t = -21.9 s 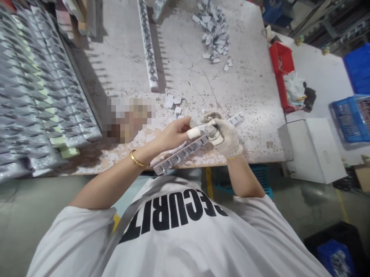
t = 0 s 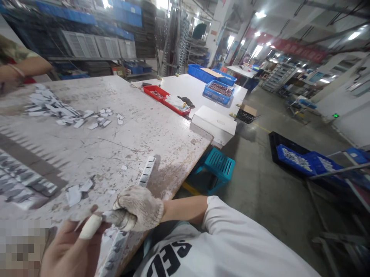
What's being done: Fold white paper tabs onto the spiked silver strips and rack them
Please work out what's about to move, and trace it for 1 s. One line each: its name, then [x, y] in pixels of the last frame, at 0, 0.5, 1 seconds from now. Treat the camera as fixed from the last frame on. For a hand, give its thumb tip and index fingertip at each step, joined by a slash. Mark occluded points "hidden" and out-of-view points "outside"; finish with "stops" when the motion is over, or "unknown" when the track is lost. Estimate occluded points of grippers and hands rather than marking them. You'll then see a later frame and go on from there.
spiked silver strip with white paper tabs: [124, 231] [118, 247] [127, 236]
right hand: [104, 233]/[114, 214] [128, 220]/[131, 215] [146, 190]/[147, 188]

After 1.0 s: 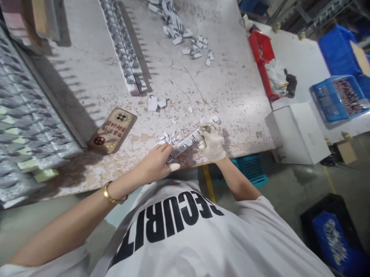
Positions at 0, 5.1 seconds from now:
left hand: [178, 164]/[171, 161] [199, 152]/[188, 155]

